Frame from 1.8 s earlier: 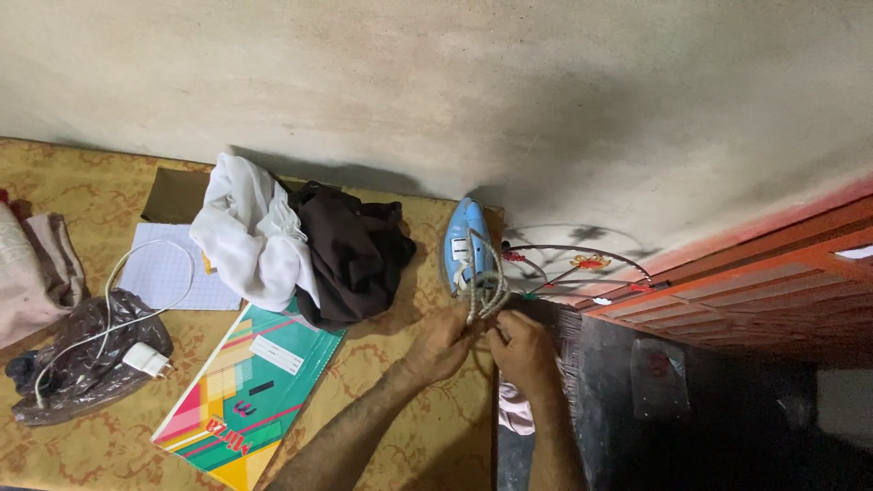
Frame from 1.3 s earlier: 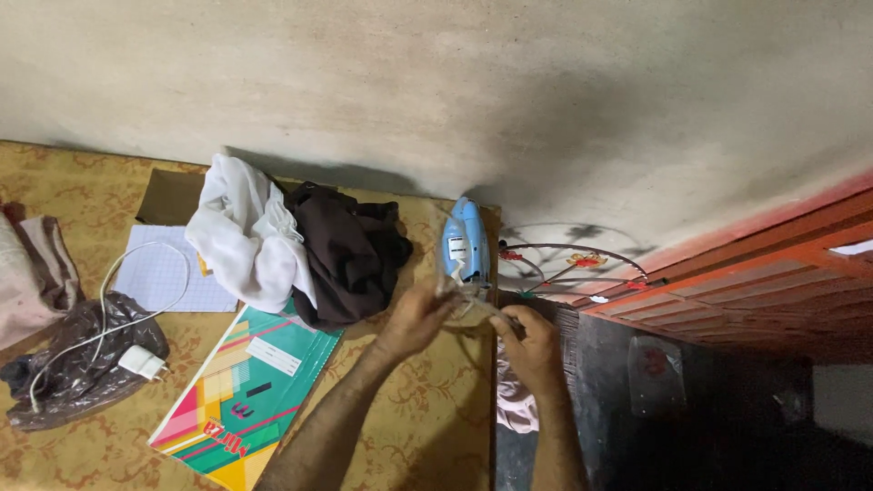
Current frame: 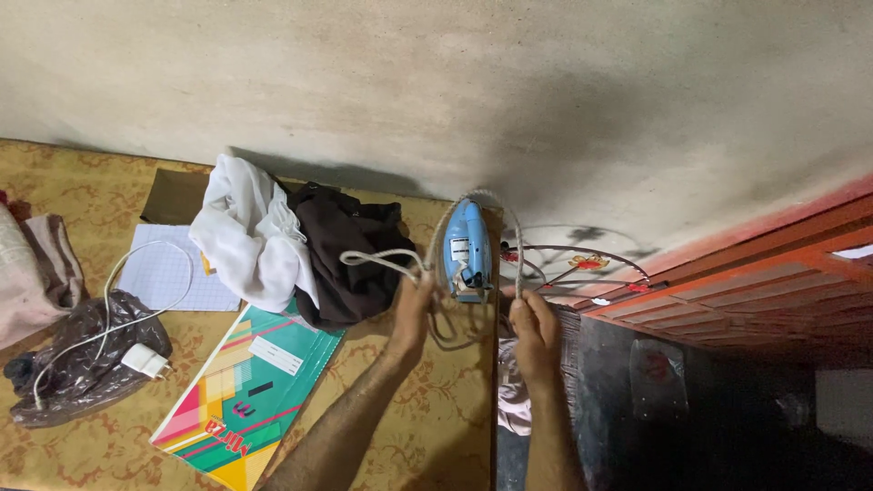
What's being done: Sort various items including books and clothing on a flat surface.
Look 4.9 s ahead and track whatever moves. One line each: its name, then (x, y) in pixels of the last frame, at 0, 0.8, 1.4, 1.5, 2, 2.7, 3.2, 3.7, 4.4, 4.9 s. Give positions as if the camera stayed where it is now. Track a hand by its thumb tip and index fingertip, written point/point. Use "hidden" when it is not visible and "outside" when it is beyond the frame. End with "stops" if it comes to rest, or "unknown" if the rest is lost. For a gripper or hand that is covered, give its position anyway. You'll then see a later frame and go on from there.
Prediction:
blue clothes iron with cord: (467, 250) (463, 245) (463, 248) (465, 254) (501, 302) (536, 363) (531, 364) (527, 363) (511, 377) (504, 375)
left hand: (427, 273)/(429, 274) (452, 284)/(457, 260) (456, 283)/(457, 263) (463, 281)/(463, 262) (504, 304)/(508, 285) (542, 355)/(538, 338) (560, 351)/(550, 337) (558, 363)/(558, 355) (547, 370)/(548, 364) (550, 365)/(551, 363)
right hand: (516, 301)/(508, 296) (474, 259)/(489, 254) (468, 255)/(481, 245) (471, 260)/(476, 253) (516, 313)/(513, 300) (544, 368)/(542, 362) (534, 364)/(530, 367) (543, 351)/(540, 354) (541, 358)/(535, 361) (537, 364)/(537, 361)

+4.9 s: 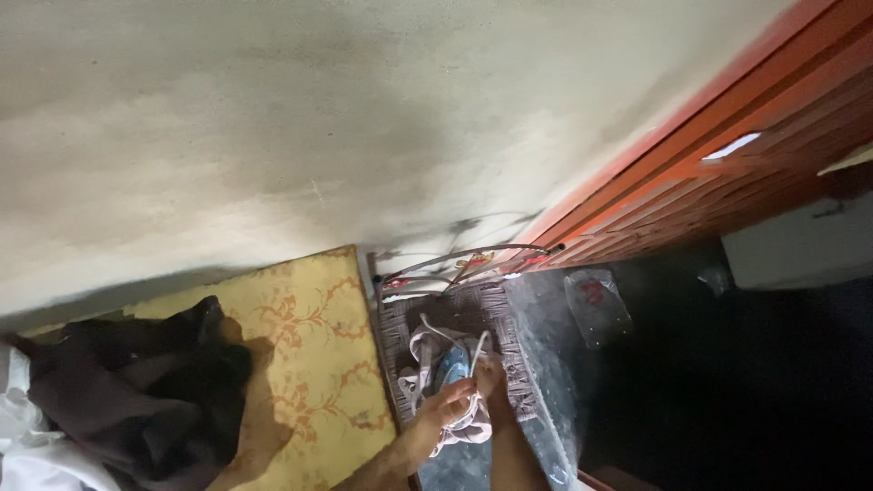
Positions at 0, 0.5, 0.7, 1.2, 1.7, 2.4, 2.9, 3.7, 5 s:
blue clothes iron with cord: (456, 376) (462, 396) (452, 405) stops
dark brown cloth: (143, 398) (143, 398) (143, 398) (143, 398) (178, 383) (203, 442) (250, 476) (246, 480) (259, 481)
left hand: (463, 398)/(470, 386) (462, 412)/(467, 389) (426, 429)/(430, 398) (260, 429)/(222, 406) (253, 437)/(250, 417) outside outside outside outside/(245, 439)
right hand: (478, 362)/(478, 358) (477, 354)/(476, 349) (473, 369)/(468, 359) (388, 401)/(383, 391) (310, 443)/(310, 425) (291, 460)/(300, 421) (330, 470)/(324, 448) (308, 479)/(303, 445) (340, 452)/(330, 438)

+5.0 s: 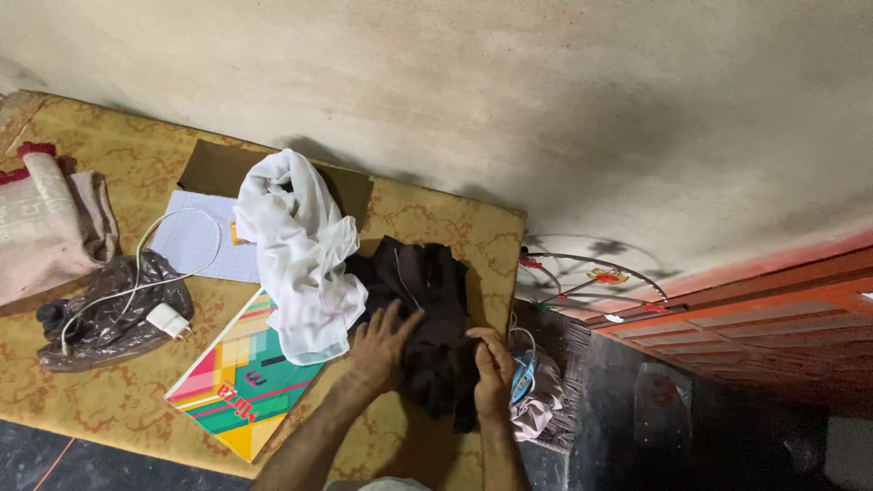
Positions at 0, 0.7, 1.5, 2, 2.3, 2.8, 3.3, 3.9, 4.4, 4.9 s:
dark brown cloth: (426, 329) (430, 349) (449, 378) (458, 393) (471, 403) (485, 410) (524, 380) (597, 373) (639, 363) (643, 353)
left hand: (395, 350)/(415, 302) (420, 355)/(426, 354) (405, 342)/(414, 325) (409, 338)/(440, 337) (435, 371)/(452, 360) (479, 382)/(488, 352) (522, 358)/(529, 330) (584, 393)/(587, 320) (621, 377)/(635, 314) (625, 374)/(639, 320)
right hand: (480, 341)/(471, 331) (475, 340)/(474, 320) (498, 362)/(487, 348) (501, 362)/(488, 345) (507, 359)/(495, 342) (512, 355)/(503, 341) (533, 389)/(557, 342) (599, 368)/(630, 349) (634, 365)/(673, 353) (634, 361)/(669, 347)

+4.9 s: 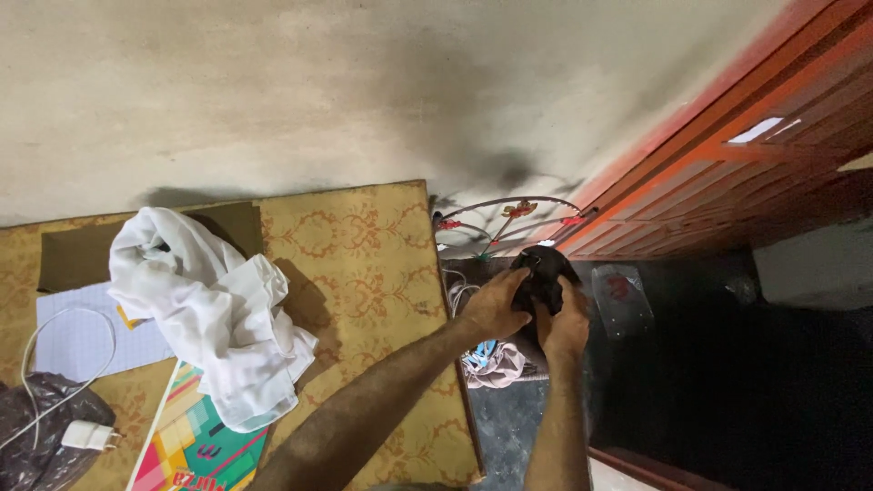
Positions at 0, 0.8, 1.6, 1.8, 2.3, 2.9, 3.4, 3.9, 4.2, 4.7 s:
dark brown cloth: (540, 291) (530, 284) (464, 315) stops
white cloth: (211, 314) (211, 314) (211, 314) (211, 314) (201, 300) (209, 287) (288, 291) (305, 315) (314, 316) (354, 307)
left hand: (527, 318)/(523, 263) (520, 321)/(514, 275) (474, 321)/(461, 274) (436, 313)/(419, 270) (262, 315)/(205, 286) (273, 312)/(267, 295) (356, 333)/(361, 312) (295, 324)/(268, 279) (296, 324)/(300, 299) (333, 302)/(339, 287)
right hand: (537, 300)/(561, 276) (528, 290)/(547, 274) (500, 280)/(501, 273) (481, 282)/(482, 273) (406, 289)/(407, 280) (362, 308)/(362, 293) (382, 301)/(371, 288) (384, 329)/(361, 312) (383, 324)/(367, 309) (389, 304)/(398, 279)

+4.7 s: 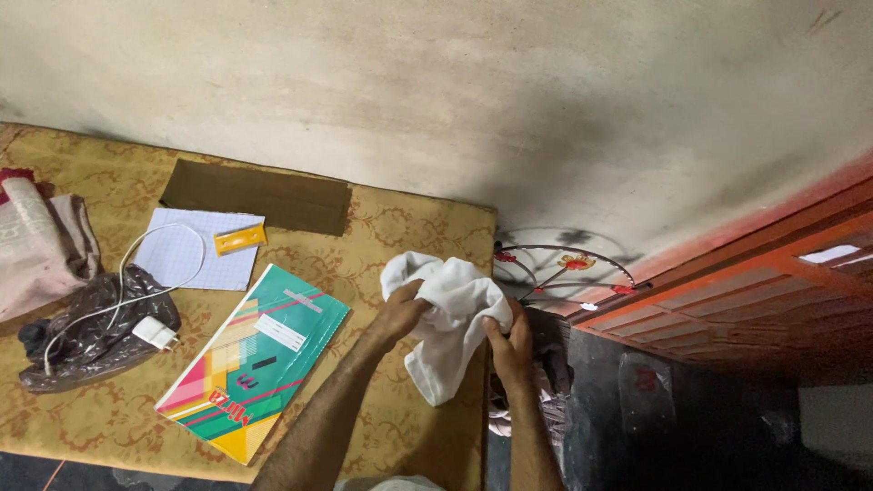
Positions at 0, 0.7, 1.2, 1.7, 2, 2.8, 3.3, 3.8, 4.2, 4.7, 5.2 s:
white cloth: (445, 311) (522, 300) (549, 303) (565, 320) (580, 324) (601, 291) (587, 272) (570, 278) stops
green notebook with colorful stripes: (252, 361) (252, 361) (252, 361) (252, 361) (252, 361) (252, 361) (252, 361) (252, 361) (252, 361) (217, 402) (239, 409)
left hand: (429, 301)/(433, 289) (482, 278)/(485, 273) (529, 297)/(534, 288) (533, 326)/(532, 310) (530, 336)/(529, 322) (525, 349)/(520, 329) (506, 361)/(507, 343) (433, 377)/(438, 357) (259, 351)/(229, 327) (254, 365)/(212, 340) (265, 370)/(225, 341)
right hand: (485, 317)/(495, 296) (549, 321)/(591, 300) (525, 328)/(578, 296) (588, 329)/(598, 309) (599, 328)/(616, 302) (637, 283)/(642, 265) (579, 284)/(583, 283) (490, 353)/(486, 348) (440, 368)/(437, 360) (411, 374)/(412, 363) (409, 375)/(411, 366)

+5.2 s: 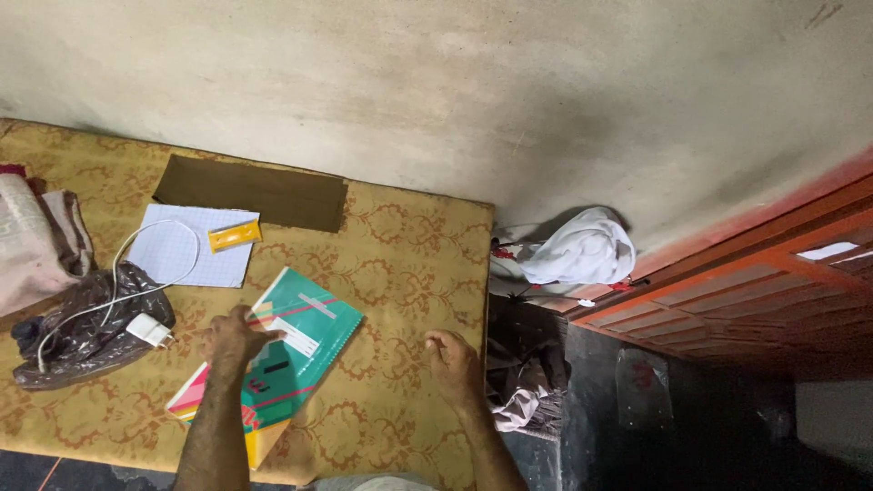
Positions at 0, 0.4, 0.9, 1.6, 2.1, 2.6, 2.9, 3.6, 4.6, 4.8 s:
green notebook with colorful stripes: (266, 364) (316, 373) (342, 380) (365, 388) (371, 383) (406, 372) (416, 369) (434, 361) (438, 363) (444, 360)
left hand: (285, 338)/(246, 310) (331, 345)/(303, 316) (362, 353)/(348, 318) (389, 361)/(381, 334) (397, 351)/(384, 331) (384, 333)/(376, 327) (364, 340)/(353, 316) (374, 345)/(368, 326) (366, 331)/(371, 324) (365, 330)/(373, 323)
right hand: (428, 340)/(430, 333) (424, 343)/(427, 335) (425, 346)/(427, 337) (427, 354)/(446, 321) (434, 346)/(443, 337) (478, 339)/(475, 347) (492, 342)/(484, 345) (508, 360)/(512, 353) (512, 365)/(512, 359) (521, 377)/(516, 357)

